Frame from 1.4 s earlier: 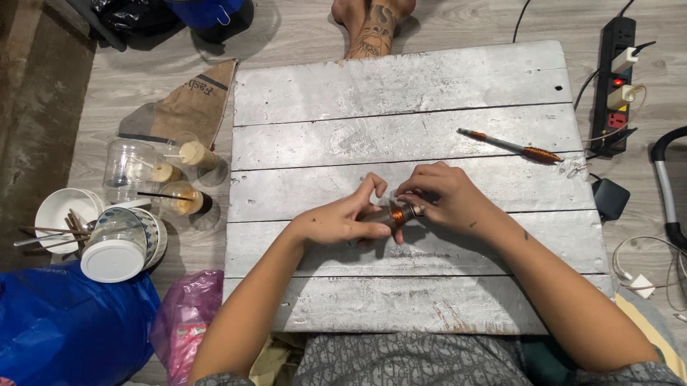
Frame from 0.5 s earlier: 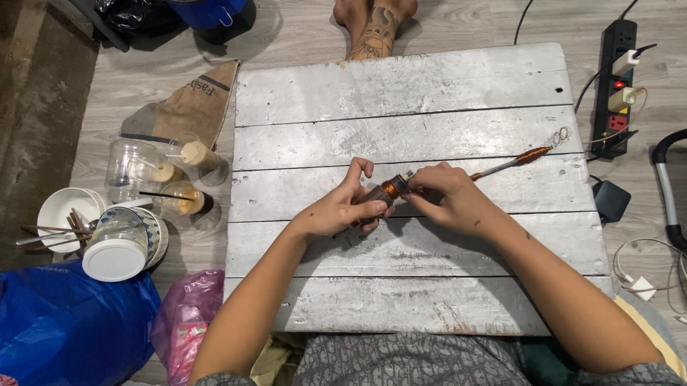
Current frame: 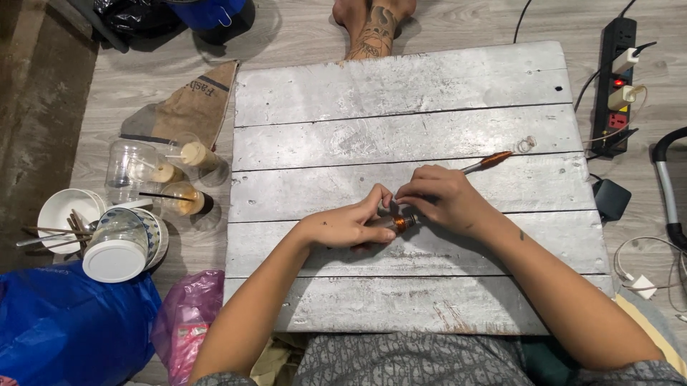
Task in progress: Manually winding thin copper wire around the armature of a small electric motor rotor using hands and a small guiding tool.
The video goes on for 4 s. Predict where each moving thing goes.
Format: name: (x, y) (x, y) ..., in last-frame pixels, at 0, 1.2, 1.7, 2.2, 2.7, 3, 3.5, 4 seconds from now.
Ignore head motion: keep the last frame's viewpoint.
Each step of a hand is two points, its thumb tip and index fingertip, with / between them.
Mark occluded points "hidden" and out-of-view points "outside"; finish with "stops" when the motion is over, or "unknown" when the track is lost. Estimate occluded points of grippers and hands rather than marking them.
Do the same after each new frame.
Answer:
dark rotor-like tool with copper winding: (391, 224) (374, 184) (333, 163) (273, 144) (225, 137) (231, 137) (236, 138) (298, 153)
silver pen-like rod wrapped with copper wire: (468, 170) (466, 167) (466, 156) (491, 140) (516, 134) (523, 138) (529, 137) (470, 136)
left hand: (390, 232)/(386, 208) (380, 180)/(390, 185) (335, 150)/(344, 154) (265, 121)/(278, 125) (203, 116)/(217, 117) (213, 113)/(227, 117) (224, 114)/(239, 120) (299, 137)/(311, 146)
right hand: (404, 199)/(401, 197) (410, 186)/(406, 170) (430, 163)/(425, 150) (455, 145)/(448, 135) (483, 124)/(479, 117) (490, 120)/(490, 117) (498, 121)/(496, 114) (448, 146)/(437, 142)

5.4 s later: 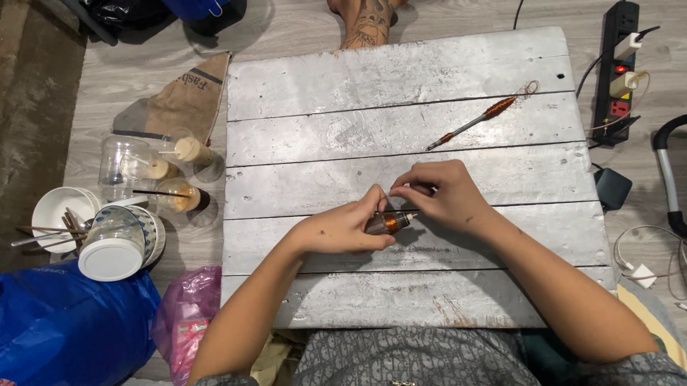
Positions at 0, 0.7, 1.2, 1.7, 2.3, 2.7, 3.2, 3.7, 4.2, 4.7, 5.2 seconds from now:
dark rotor-like tool with copper winding: (382, 223) (367, 198) (371, 214) (365, 203) (371, 208) (364, 193) (383, 224) (374, 193) (371, 185) (363, 174) (301, 149)
silver pen-like rod wrapped with copper wire: (471, 123) (471, 123) (471, 123) (471, 123) (473, 121) (478, 125) (471, 132) (462, 141) (456, 144) (454, 146) (472, 128)
left hand: (387, 238)/(379, 214) (376, 210)/(364, 179) (382, 226)/(374, 198) (373, 217)/(364, 184) (378, 221)/(371, 192) (367, 205)/(355, 172) (385, 238)/(381, 206) (385, 206)/(382, 172) (389, 190)/(384, 194) (378, 182)/(378, 183) (310, 138)/(314, 146)
right hand: (394, 192)/(393, 190) (397, 204)/(392, 204) (393, 207)/(393, 204) (392, 208)/(392, 207) (389, 207)/(389, 205) (395, 205)/(388, 204) (403, 196)/(400, 191) (398, 200)/(396, 198) (402, 198)/(393, 191) (441, 154)/(433, 151) (470, 133)/(453, 131)

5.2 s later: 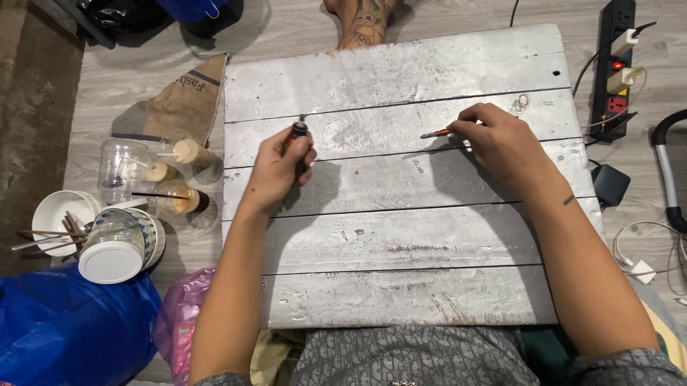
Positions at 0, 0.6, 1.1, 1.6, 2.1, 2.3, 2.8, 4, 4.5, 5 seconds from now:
dark rotor-like tool with copper winding: (297, 148) (241, 138) (250, 138) (268, 158) (356, 186) (364, 186) (365, 192) (371, 186) (377, 179) (394, 200)
silver pen-like rod wrapped with copper wire: (467, 125) (493, 111) (507, 110) (468, 121) (448, 129) stops
left hand: (306, 137)/(310, 145) (240, 116)/(250, 124) (250, 119)/(260, 129) (275, 141)/(282, 151) (375, 195)/(367, 201) (384, 187)/(378, 192) (386, 202)/(382, 193) (377, 200)/(368, 183) (382, 190)/(374, 159) (395, 208)/(388, 179)
right hand: (465, 130)/(448, 128) (485, 118)/(476, 111) (501, 105)/(489, 100) (452, 130)/(446, 134) (429, 148)/(404, 167) (391, 203)/(387, 203) (389, 201)/(390, 202) (401, 208)/(399, 204) (397, 196)/(395, 195) (410, 174)/(407, 170)

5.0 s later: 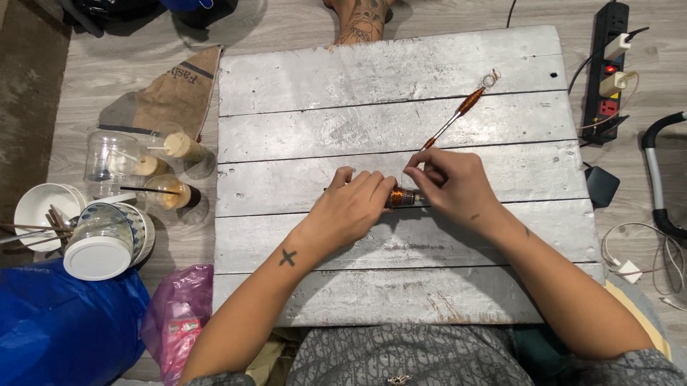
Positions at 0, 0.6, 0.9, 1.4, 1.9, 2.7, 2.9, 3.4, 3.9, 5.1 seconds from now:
dark rotor-like tool with copper winding: (394, 197) (377, 168) (385, 185) (391, 182) (383, 172) (376, 170) (356, 161) (306, 138) (245, 128) (165, 132)
silver pen-like rod wrapped with copper wire: (449, 123) (449, 123) (450, 120) (449, 125) (446, 131) (439, 134) (446, 131) (476, 117) (495, 109) (474, 95)
left hand: (395, 205)/(389, 176) (382, 178)/(373, 149) (391, 192)/(391, 160) (381, 181)/(384, 166) (386, 184)/(384, 158) (390, 175)/(380, 163) (373, 162)/(361, 153) (323, 132)/(323, 138) (237, 103)/(255, 111) (138, 103)/(169, 113)
right hand: (411, 171)/(407, 167) (400, 191)/(395, 186) (408, 187)/(401, 182) (403, 184)/(399, 181) (401, 187)/(399, 181) (428, 148)/(422, 141) (439, 136)/(428, 135) (470, 126)/(453, 120) (486, 112)/(475, 106) (459, 100)/(448, 95)

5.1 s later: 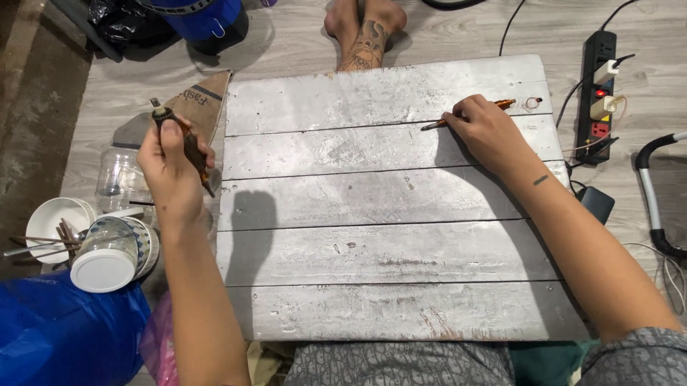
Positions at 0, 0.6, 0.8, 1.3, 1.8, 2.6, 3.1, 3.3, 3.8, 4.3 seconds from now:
dark rotor-like tool with copper winding: (185, 143) (364, 173) (372, 180) (381, 225) (374, 201) (383, 227) (376, 214) (376, 208) (371, 192) (384, 225)
left hand: (164, 116)/(189, 126) (379, 174)/(375, 183) (387, 181)/(382, 188) (384, 240)/(379, 234) (382, 217)/(372, 210) (384, 244)/(377, 233) (386, 234)/(369, 223) (383, 225)/(369, 216) (380, 205)/(374, 198) (381, 240)/(378, 233)
right hand: (455, 119)/(445, 116) (410, 184)/(394, 172) (395, 197)/(390, 197) (400, 210)/(399, 207) (394, 212)/(393, 209) (396, 203)/(396, 201) (392, 214)/(392, 212) (392, 213)/(392, 211) (400, 203)/(396, 202) (398, 203)/(396, 200)

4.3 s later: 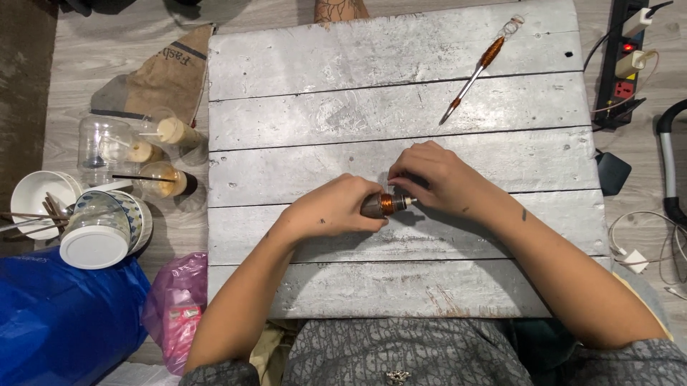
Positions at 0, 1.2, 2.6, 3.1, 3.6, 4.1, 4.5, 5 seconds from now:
dark rotor-like tool with copper winding: (380, 205) (372, 173) (373, 184) (372, 176) (369, 164) (366, 155) (353, 140) (337, 132)
silver pen-like rod wrapped with copper wire: (472, 79) (452, 111) (430, 129) (426, 138) (425, 136) (426, 132) (446, 128) (459, 120)
left hand: (377, 221)/(374, 213) (381, 189)/(366, 182) (378, 203)/(362, 188) (371, 195)/(364, 176) (388, 170)/(376, 172) (381, 159)/(377, 162) (372, 142)/(371, 145) (352, 129)/(356, 138)
right hand: (395, 181)/(394, 178) (390, 184)/(390, 182) (390, 183)/(390, 181) (390, 182)/(388, 179) (393, 178)/(391, 172) (404, 163)/(397, 149) (417, 143)/(403, 125) (425, 128)/(418, 106)

